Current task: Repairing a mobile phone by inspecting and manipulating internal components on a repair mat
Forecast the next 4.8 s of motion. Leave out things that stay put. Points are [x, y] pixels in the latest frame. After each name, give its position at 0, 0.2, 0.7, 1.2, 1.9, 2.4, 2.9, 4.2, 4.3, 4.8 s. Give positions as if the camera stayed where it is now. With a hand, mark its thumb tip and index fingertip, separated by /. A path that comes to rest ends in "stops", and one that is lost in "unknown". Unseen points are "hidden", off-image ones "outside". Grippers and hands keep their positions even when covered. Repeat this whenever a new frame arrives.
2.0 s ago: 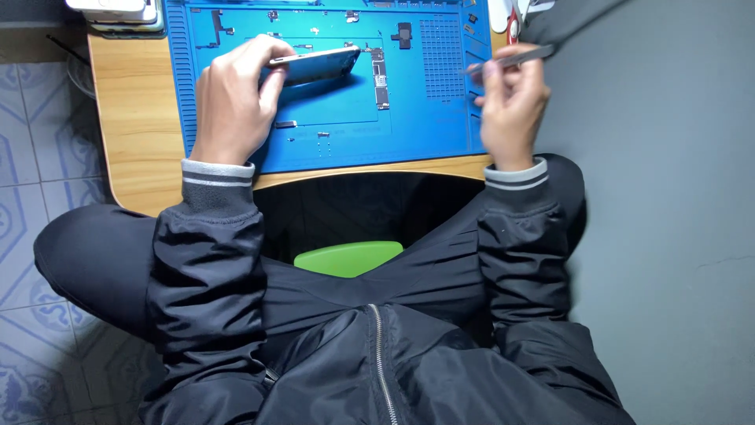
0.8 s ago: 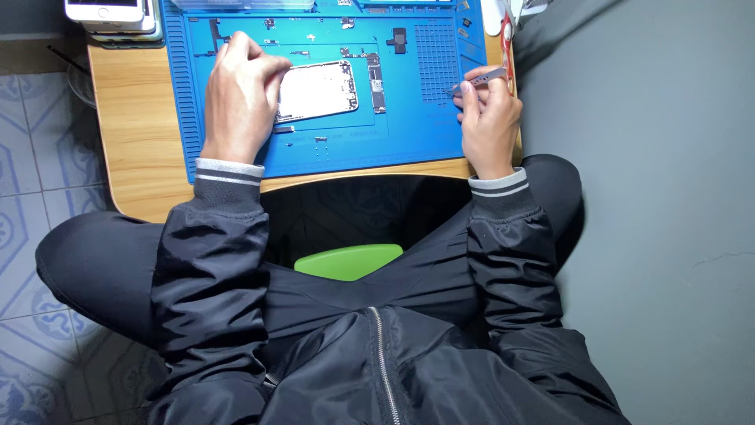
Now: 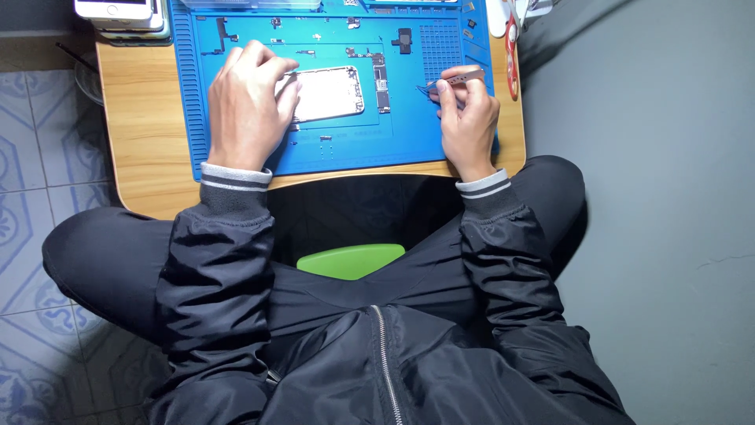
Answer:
metal tweezers: [454, 80] [457, 81] [455, 86] [471, 62] [462, 41] [465, 41] hidden [454, 33] [453, 36] [449, 48]
left hand: [298, 82]/[294, 69] [293, 81]/[290, 67] [294, 85]/[289, 71] [292, 86]/[288, 72] [293, 88]/[290, 78] [315, 103]/[292, 78] [311, 118]/[293, 72] [301, 113]/[296, 63] [297, 112]/[296, 64] [290, 99]/[302, 63]
right hand: [442, 80]/[444, 79] [444, 83]/[446, 79] [441, 85]/[442, 84] [460, 60]/[460, 59] [453, 39]/[453, 40] [455, 39]/[456, 39] [468, 59]/[464, 54] [454, 42]/[457, 37] [439, 35]/[440, 35] [346, 72]/[348, 57]

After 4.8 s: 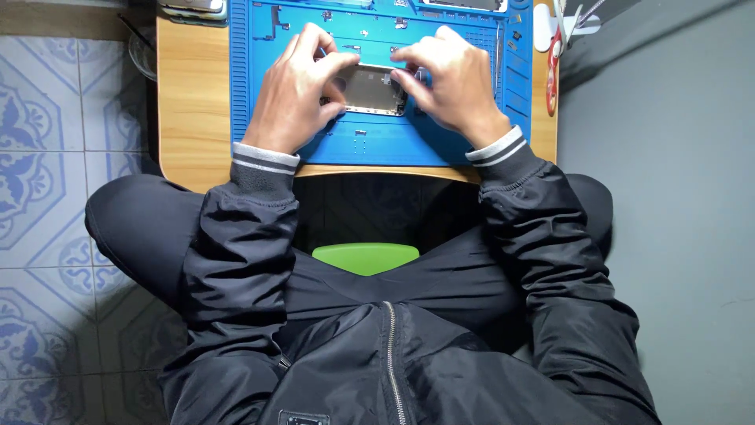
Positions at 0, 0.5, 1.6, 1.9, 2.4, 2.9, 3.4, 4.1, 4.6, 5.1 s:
open phone housing: [362, 89] [358, 80] [356, 80] [359, 80] [363, 80] [360, 77] [351, 79] [341, 81] stops
blue screwdriver: hidden hidden hidden outside [399, 52] [368, 92] [349, 58] [338, 58] [337, 57] [335, 52]
left hand: [334, 90]/[351, 57] [322, 95]/[326, 49] [325, 99]/[329, 56] [324, 100]/[330, 49] [325, 97]/[330, 45] [321, 94]/[330, 45] [322, 91]/[331, 49] [320, 90]/[333, 50] [322, 89]/[331, 50] [319, 92]/[328, 55]
right hand: [391, 70]/[395, 55] [393, 58]/[399, 54] outside outside [404, 40]/[405, 35] [368, 84]/[376, 77] [343, 63]/[355, 43] [329, 61]/[344, 48] [329, 62]/[342, 46] [322, 47]/[342, 46]

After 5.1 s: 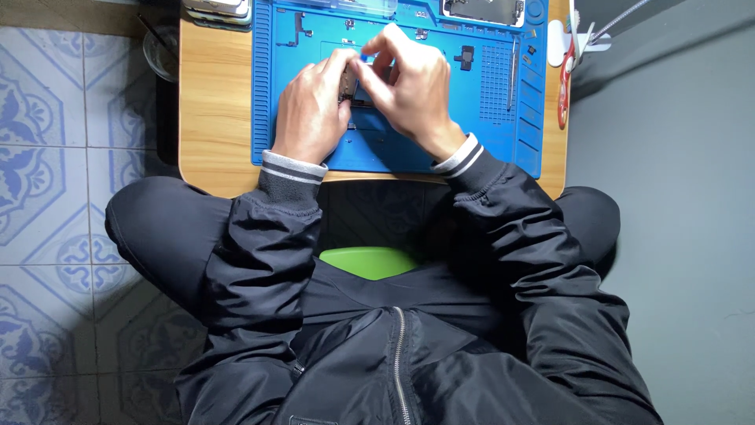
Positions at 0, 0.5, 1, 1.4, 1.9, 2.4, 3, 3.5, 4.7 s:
blue screwdriver: [362, 63] [356, 73] stops
left hand: [340, 100]/[352, 64] [344, 102]/[349, 55] [343, 102]/[350, 49] [342, 100]/[352, 49] [346, 101]/[351, 49] [343, 101]/[351, 54] [346, 102]/[351, 43] stops
right hand: [350, 58]/[369, 57] [350, 48]/[367, 52] [349, 52]/[358, 48] [354, 60]/[358, 48] [354, 57]/[361, 49] [354, 52]/[362, 49] [356, 53]/[356, 42] [353, 57]/[355, 42] [353, 56]/[352, 47]

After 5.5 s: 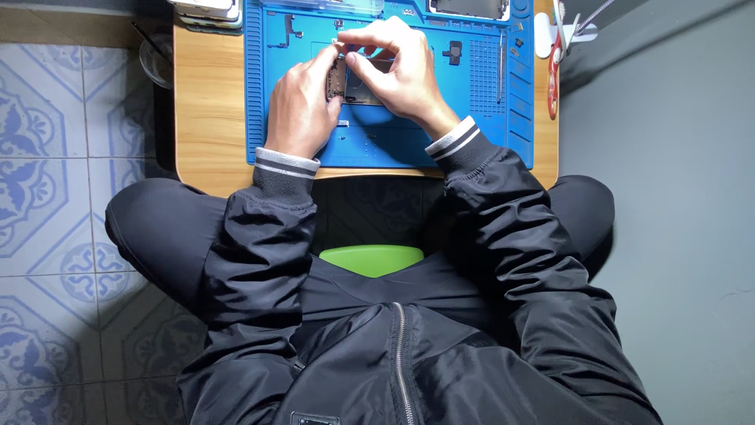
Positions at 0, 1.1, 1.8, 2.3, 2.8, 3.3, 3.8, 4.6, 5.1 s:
blue screwdriver: [347, 67] [409, 81] [420, 80] [444, 80] [449, 83] [452, 75] [445, 86] [446, 84] outside
left hand: [336, 97]/[340, 45] [336, 98]/[343, 46] [340, 74]/[347, 52] [337, 61]/[340, 62] [340, 67]/[336, 68] [377, 89]/[372, 90] [403, 104]/[396, 93] [400, 96]/[400, 92] [392, 89]/[390, 86]
right hand: [348, 55]/[340, 36] [425, 65]/[427, 46] [435, 70]/[437, 51] [462, 72]/[464, 54] [467, 74]/[471, 56] [479, 64]/[479, 59] [461, 77]/[465, 70] [463, 75]/[467, 75] [408, 4]/[411, 4]

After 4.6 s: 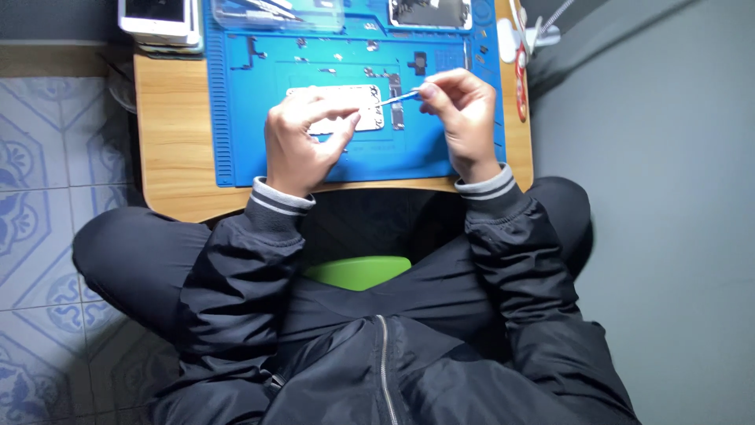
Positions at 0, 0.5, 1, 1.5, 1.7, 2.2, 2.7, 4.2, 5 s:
metal tweezers: [466, 58] [466, 58] [466, 58] [466, 58] [466, 58] [466, 58] [473, 56] [467, 87] [439, 83]
blue screwdriver: [402, 97] [335, 17] outside outside outside outside outside hidden hidden
left hand: [358, 112]/[358, 108] [350, 105]/[348, 102] [335, 101]/[335, 103] [351, 118]/[345, 118] [357, 118]/[346, 121] [358, 118]/[356, 120] stops
right hand: [421, 86]/[426, 86] [361, 21]/[364, 21] outside outside [402, 15]/[401, 19] [475, 70]/[475, 71] [471, 73]/[466, 77] [444, 99]/[446, 102] [414, 93]/[409, 100]

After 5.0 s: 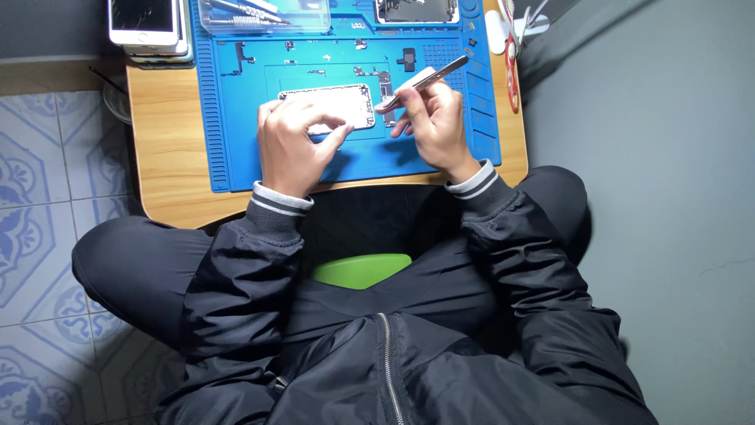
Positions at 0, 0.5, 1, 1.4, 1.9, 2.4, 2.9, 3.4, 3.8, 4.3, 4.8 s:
metal tweezers: [422, 81] [400, 79] [397, 82] [398, 88] [394, 91] [394, 93] [395, 91] [396, 91] [398, 89] [488, 34] [465, 42]
left hand: [351, 122]/[344, 127] [346, 115]/[345, 122] [351, 113]/[345, 120] [354, 115]/[347, 124] [355, 116]/[351, 123] [354, 119]/[350, 127] [354, 118]/[351, 124] [355, 118]/[350, 124] [358, 120]/[344, 122] [321, 105]/[318, 108] [328, 110]/[321, 108]
right hand: [402, 92]/[398, 99] [383, 91]/[374, 103] [376, 96]/[370, 106] [378, 100]/[371, 110] [369, 105]/[366, 114] [368, 107]/[365, 115] [369, 106]/[364, 116] [370, 104]/[365, 114] [374, 100]/[373, 111] [460, 30]/[457, 41] [445, 40]/[446, 51]

